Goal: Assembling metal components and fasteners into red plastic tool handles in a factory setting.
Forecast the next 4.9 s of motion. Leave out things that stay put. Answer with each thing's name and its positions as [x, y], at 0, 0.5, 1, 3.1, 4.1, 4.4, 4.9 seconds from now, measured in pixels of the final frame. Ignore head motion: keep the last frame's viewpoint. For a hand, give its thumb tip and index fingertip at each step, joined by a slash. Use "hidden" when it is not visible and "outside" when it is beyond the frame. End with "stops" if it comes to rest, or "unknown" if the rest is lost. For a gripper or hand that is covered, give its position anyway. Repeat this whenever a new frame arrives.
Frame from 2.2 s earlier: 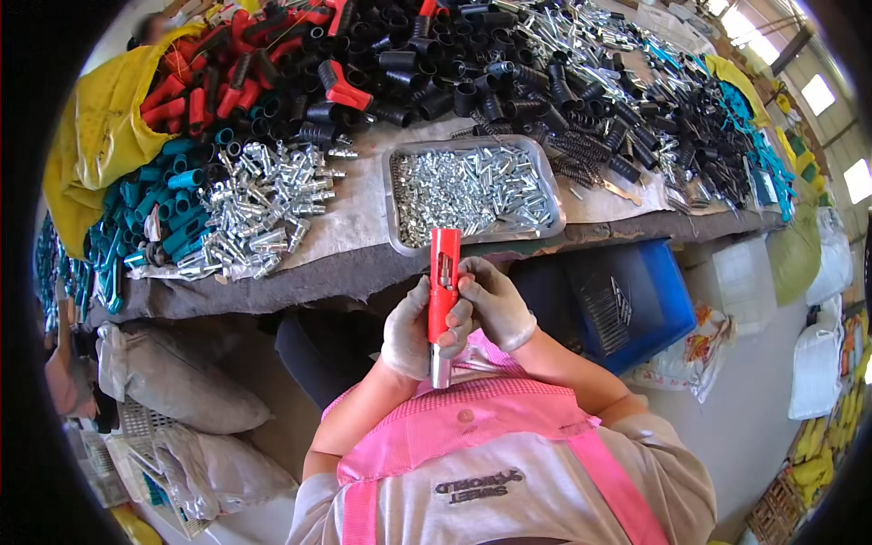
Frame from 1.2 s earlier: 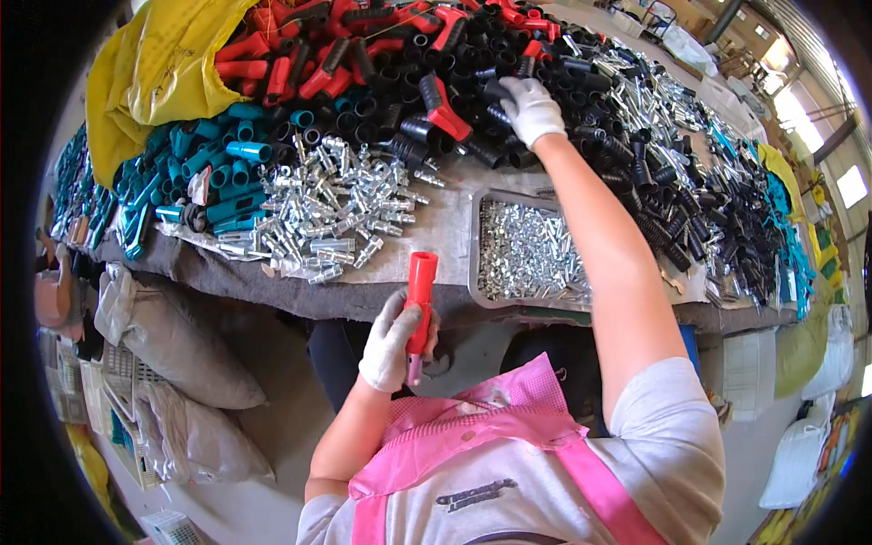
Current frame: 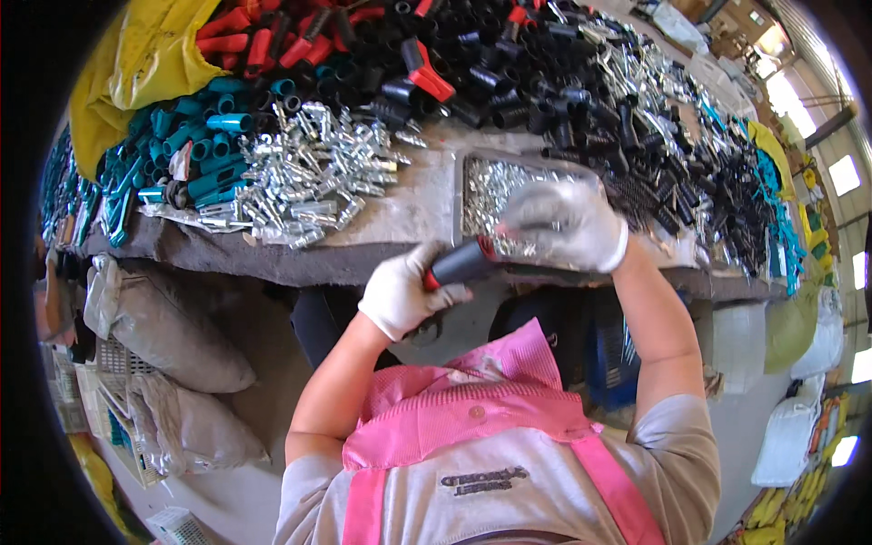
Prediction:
red slotted tube with metal barrel: [432, 281] [393, 291] [405, 306] [421, 358] [449, 352] [389, 315] [280, 236]
black grip sleeve: [461, 263] [402, 263] [416, 273] [445, 340] [481, 343] [438, 310] [345, 278]
coil spring: [482, 184] [410, 219] [417, 222] hidden hidden hidden hidden
red and black pistol-grip handle: [424, 74] [426, 74] [469, 257] [533, 329] [543, 337] [508, 339] [405, 326]
left hand: [471, 298]/[449, 251] [425, 285]/[413, 266] [445, 300]/[435, 276] [442, 360]/[441, 330] [463, 358]/[464, 332] [399, 292]/[414, 285] [292, 217]/[296, 216]
right hand: [517, 240]/[509, 231] [436, 100]/[426, 64] [467, 308]/[487, 233] [590, 358]/[548, 318] [549, 299]/[551, 259] [504, 295]/[468, 316] [404, 316]/[380, 296]

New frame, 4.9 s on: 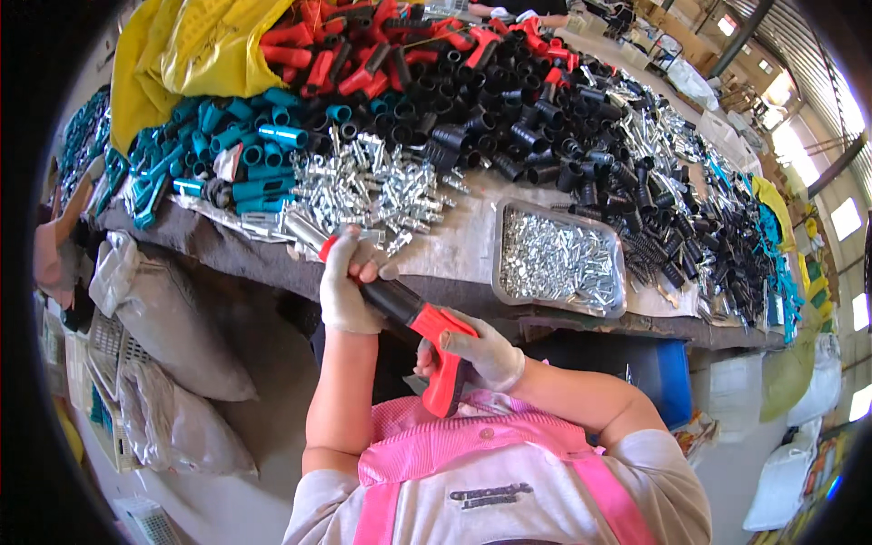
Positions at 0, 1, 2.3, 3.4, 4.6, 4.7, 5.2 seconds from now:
red slotted tube with metal barrel: [331, 251] [474, 305] [490, 351] [509, 366] hidden hidden hidden
black grip sleeve: [391, 298] hidden hidden hidden [467, 394] [460, 393] [463, 386]
red and black pistol-grip handle: [446, 346] [375, 334] [382, 370] [378, 394] [481, 406] [475, 404] [474, 393]
black ribbed nozzle cap: hidden hidden [532, 347] [539, 364] [443, 373] stops
left hand: [345, 234]/[350, 234] [488, 314]/[489, 304] [505, 360]/[511, 352] [513, 379]/[510, 366] [457, 375]/[460, 382] [452, 375]/[454, 381] [454, 371]/[456, 376]
right hand: [447, 336]/[417, 319] [549, 276]/[535, 265] [574, 352]/[538, 338] [568, 342]/[544, 332] [483, 420]/[487, 399] [478, 418]/[483, 395] [478, 408]/[484, 388]

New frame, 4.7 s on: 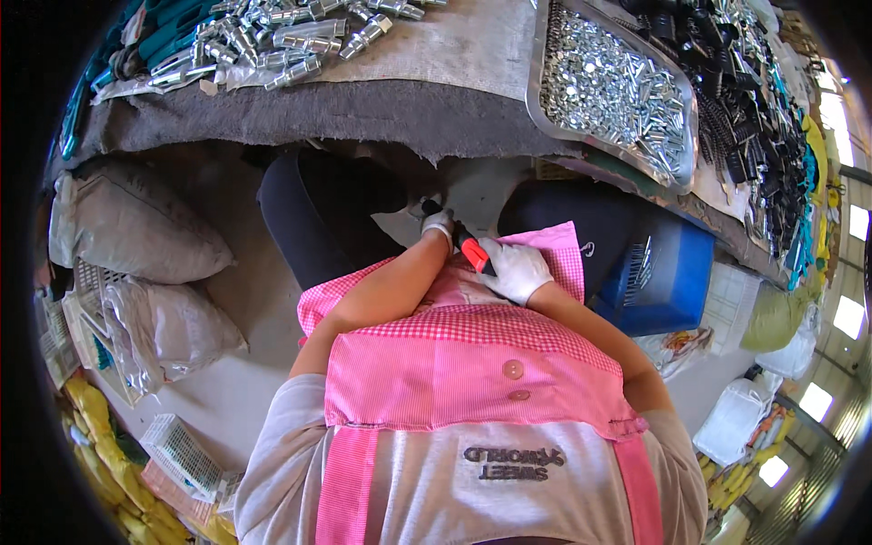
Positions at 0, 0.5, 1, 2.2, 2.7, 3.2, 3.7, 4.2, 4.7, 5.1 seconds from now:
black grip sleeve: [459, 234] [463, 226] hidden [682, 363] hidden hidden hidden hidden hidden hidden
red and black pistol-grip handle: [477, 255] [477, 241] hidden [705, 389] hidden hidden hidden hidden hidden hidden
black ribbed nozzle cap: [432, 207] [438, 201] hidden [657, 344] hidden hidden hidden hidden hidden hidden
left hand: [451, 208]/[453, 215] [454, 204]/[455, 210] [466, 179]/[464, 177] [363, 82]/[393, 64] [377, 53]/[399, 38] [412, 62]/[421, 44] [506, 181]/[528, 195] [484, 73]/[497, 73] outside outside
right hand: [479, 274]/[487, 244] [480, 262]/[490, 236] [461, 225]/[468, 215] [686, 414]/[711, 383] [549, 365]/[551, 365] [517, 335]/[517, 329] [676, 269]/[664, 258] outside [562, 3]/outside outside

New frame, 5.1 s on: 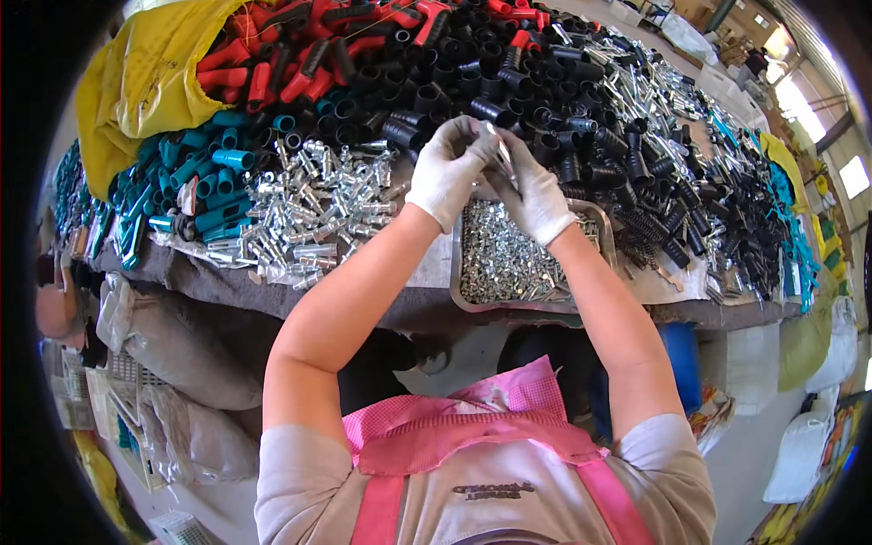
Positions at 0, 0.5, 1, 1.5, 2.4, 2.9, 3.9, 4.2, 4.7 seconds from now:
slotted metal barrel: [501, 154] [509, 220] [506, 267] [524, 265] [522, 344] [563, 359] [510, 364] [536, 367] [500, 371]
plain metal tube: hidden hidden hidden [396, 142] [487, 312] [537, 406] [485, 392] [503, 394] [457, 401]
thin metal plunger rod: hidden hidden hidden hidden hidden hidden [621, 337] [628, 357] [582, 350]
left hand: [482, 131]/[478, 128] [372, 143]/[375, 142] [378, 146]/[386, 136] [376, 134]/[375, 140] [488, 321]/[512, 318] [558, 377]/[564, 369] [500, 367]/[506, 359] [523, 376]/[534, 363] [478, 377]/[493, 366]
right hand: [493, 178]/[505, 134] [520, 260]/[526, 233] [518, 303]/[517, 277] [544, 303]/[547, 275] [550, 358]/[568, 330] [580, 346]/[573, 329] [605, 346]/[610, 344] [627, 365]/[622, 359] [604, 356]/[601, 344]

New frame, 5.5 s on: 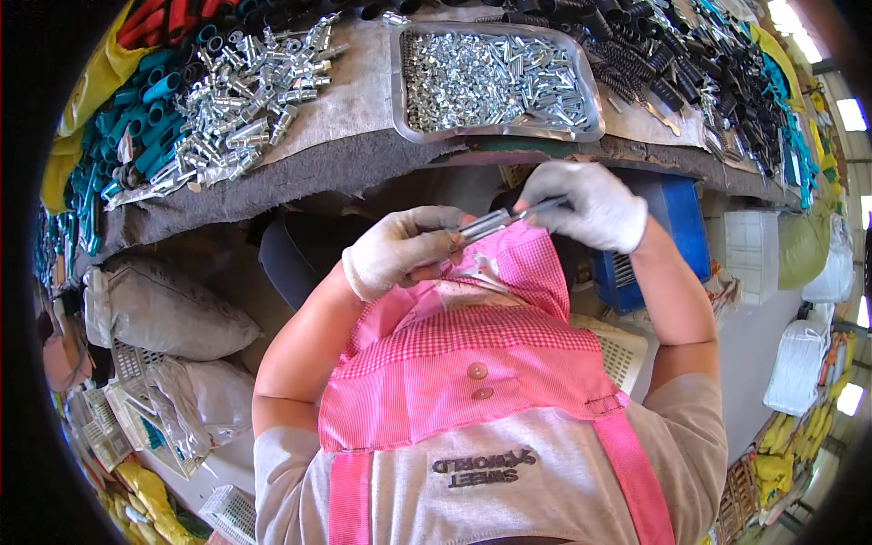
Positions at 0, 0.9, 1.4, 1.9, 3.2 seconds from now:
slotted metal barrel: [480, 228] [487, 233] [487, 226] [486, 226] [374, 161]
plain metal tube: hidden [437, 272] [438, 267] [440, 267] [356, 226]
left hand: [454, 239]/[472, 226] [465, 245]/[491, 231] [461, 239]/[480, 226] [465, 232]/[474, 235] [356, 187]/[370, 170]
right hand: [540, 220]/[534, 203] [517, 216]/[500, 208] [512, 200]/[511, 206] [508, 197]/[510, 208] outside

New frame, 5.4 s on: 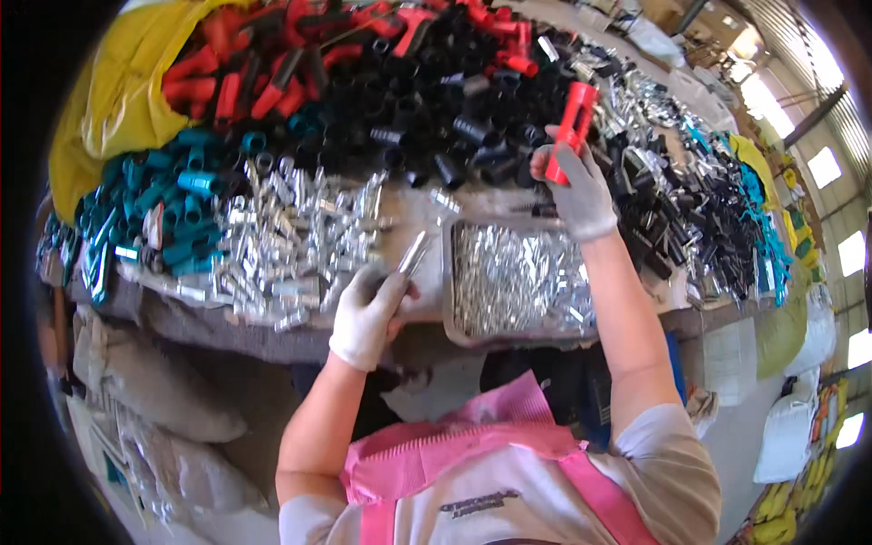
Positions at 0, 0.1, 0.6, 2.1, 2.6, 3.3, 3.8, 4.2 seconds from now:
slotted metal barrel: [410, 256] [443, 281] [454, 390] [501, 418] [502, 422] [492, 405] [483, 392] [481, 385]
red slotted plastic tube: [571, 131] [569, 200] [512, 367] [481, 429] [488, 435] [489, 423] [569, 352] [501, 423]
left hand: [401, 276]/[405, 277] [424, 302]/[429, 308] [450, 392]/[456, 388] [461, 408]/[464, 415] [475, 422]/[485, 422] [470, 414]/[482, 419] [465, 402]/[475, 385] [471, 398]/[476, 387]
right hand: [560, 147]/[553, 136] [563, 208]/[544, 192] [525, 355]/[503, 300] [501, 392]/[486, 404] [502, 388]/[481, 389] [499, 375]/[484, 385] [592, 302]/[579, 321] [513, 375]/[504, 365]

